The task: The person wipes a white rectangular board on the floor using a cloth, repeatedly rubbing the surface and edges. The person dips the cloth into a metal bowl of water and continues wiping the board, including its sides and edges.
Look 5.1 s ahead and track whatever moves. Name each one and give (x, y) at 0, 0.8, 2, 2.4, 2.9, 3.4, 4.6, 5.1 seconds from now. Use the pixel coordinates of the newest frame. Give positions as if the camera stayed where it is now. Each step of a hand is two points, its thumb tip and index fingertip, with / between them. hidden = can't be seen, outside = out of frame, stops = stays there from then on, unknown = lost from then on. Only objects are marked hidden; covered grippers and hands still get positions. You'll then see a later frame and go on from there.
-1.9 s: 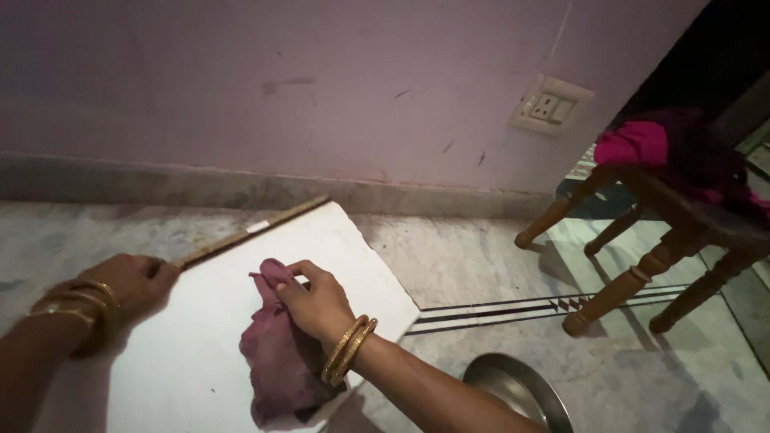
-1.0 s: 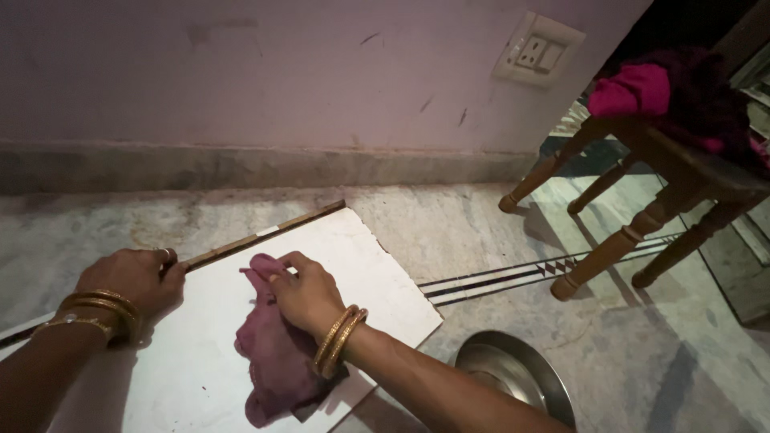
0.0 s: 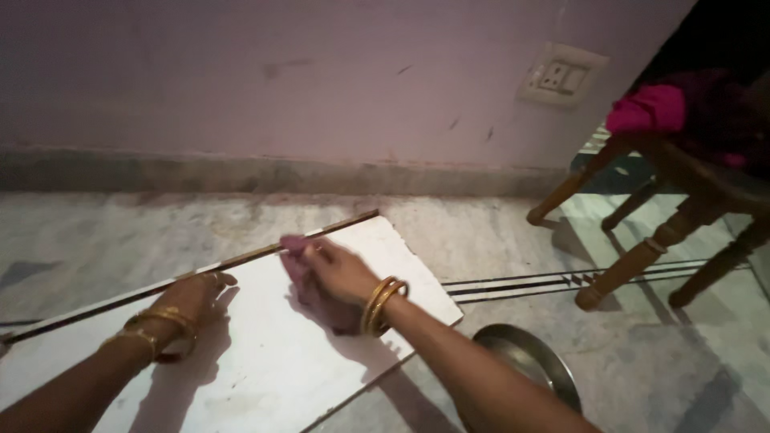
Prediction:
purple cloth: (319, 292) (268, 329) (166, 425) (173, 349) outside (67, 374) outside (97, 408)
left hand: (226, 303)/(234, 282) (119, 406)/(121, 343) (34, 412)/(37, 382) outside outside outside outside outside
right hand: (307, 252)/(304, 245) (237, 344)/(223, 306) outside/(81, 401) (111, 347)/(122, 299) outside outside outside (87, 308)/(95, 272)

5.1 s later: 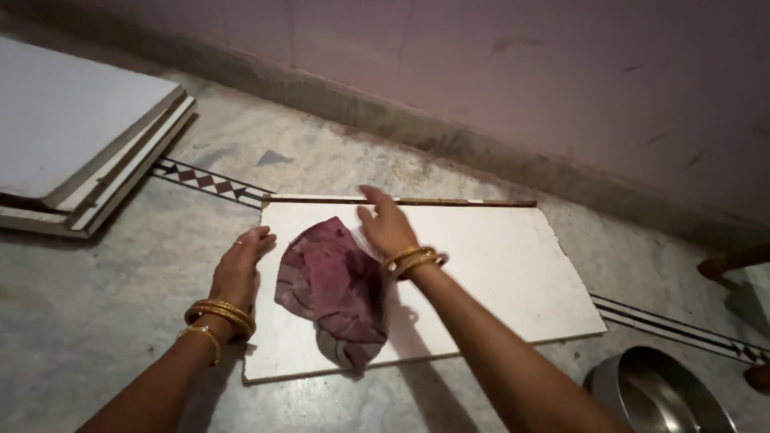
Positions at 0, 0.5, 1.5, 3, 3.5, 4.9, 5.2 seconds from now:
purple cloth: (333, 289) (335, 346) (366, 267) (352, 341) (393, 362) (428, 364) (409, 368)
left hand: (253, 233)/(268, 232) (260, 236)/(264, 227) (306, 253)/(270, 224) (279, 243)/(272, 238) (313, 256)/(283, 241) (324, 255)/(292, 246) (308, 258)/(295, 248)
right hand: (353, 213)/(358, 187) (278, 355)/(274, 312) (334, 227)/(337, 199) (323, 302)/(345, 264) (365, 325)/(391, 286) (377, 341)/(389, 296) (394, 332)/(380, 314)

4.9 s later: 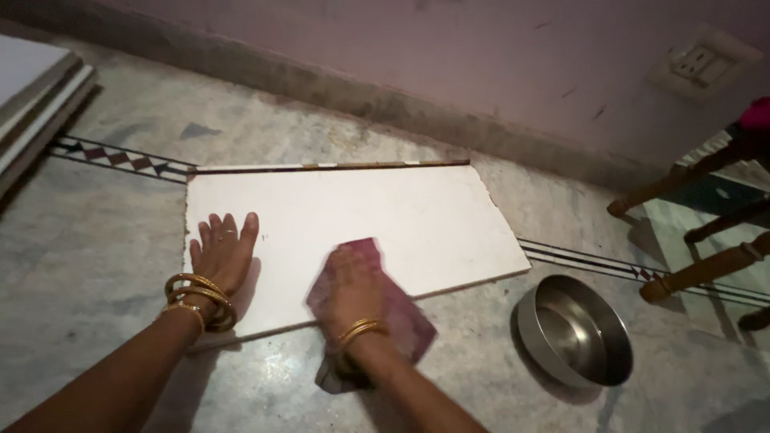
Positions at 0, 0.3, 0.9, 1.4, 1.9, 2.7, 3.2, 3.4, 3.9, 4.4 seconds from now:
purple cloth: (367, 315) (349, 321) (320, 276) (278, 299) (329, 258) (366, 270) (390, 210) (393, 246) (395, 282) (392, 214)
left hand: (255, 223)/(223, 218) (236, 226)/(225, 220) (203, 213)/(212, 220) (309, 275)/(283, 234) (361, 235)/(356, 205) (395, 263)/(390, 232) (418, 205)/(414, 183) (421, 238)/(420, 213) (422, 279)/(417, 248) (416, 211)/(406, 184)
right hand: (315, 299)/(325, 257) (330, 289)/(317, 274) (290, 251)/(300, 227) (365, 209)/(364, 209) (412, 228)/(408, 209) (431, 248)/(437, 223) (429, 249)/(443, 221) (429, 246)/(446, 218) (443, 231)/(452, 212) (483, 210)/(492, 199)

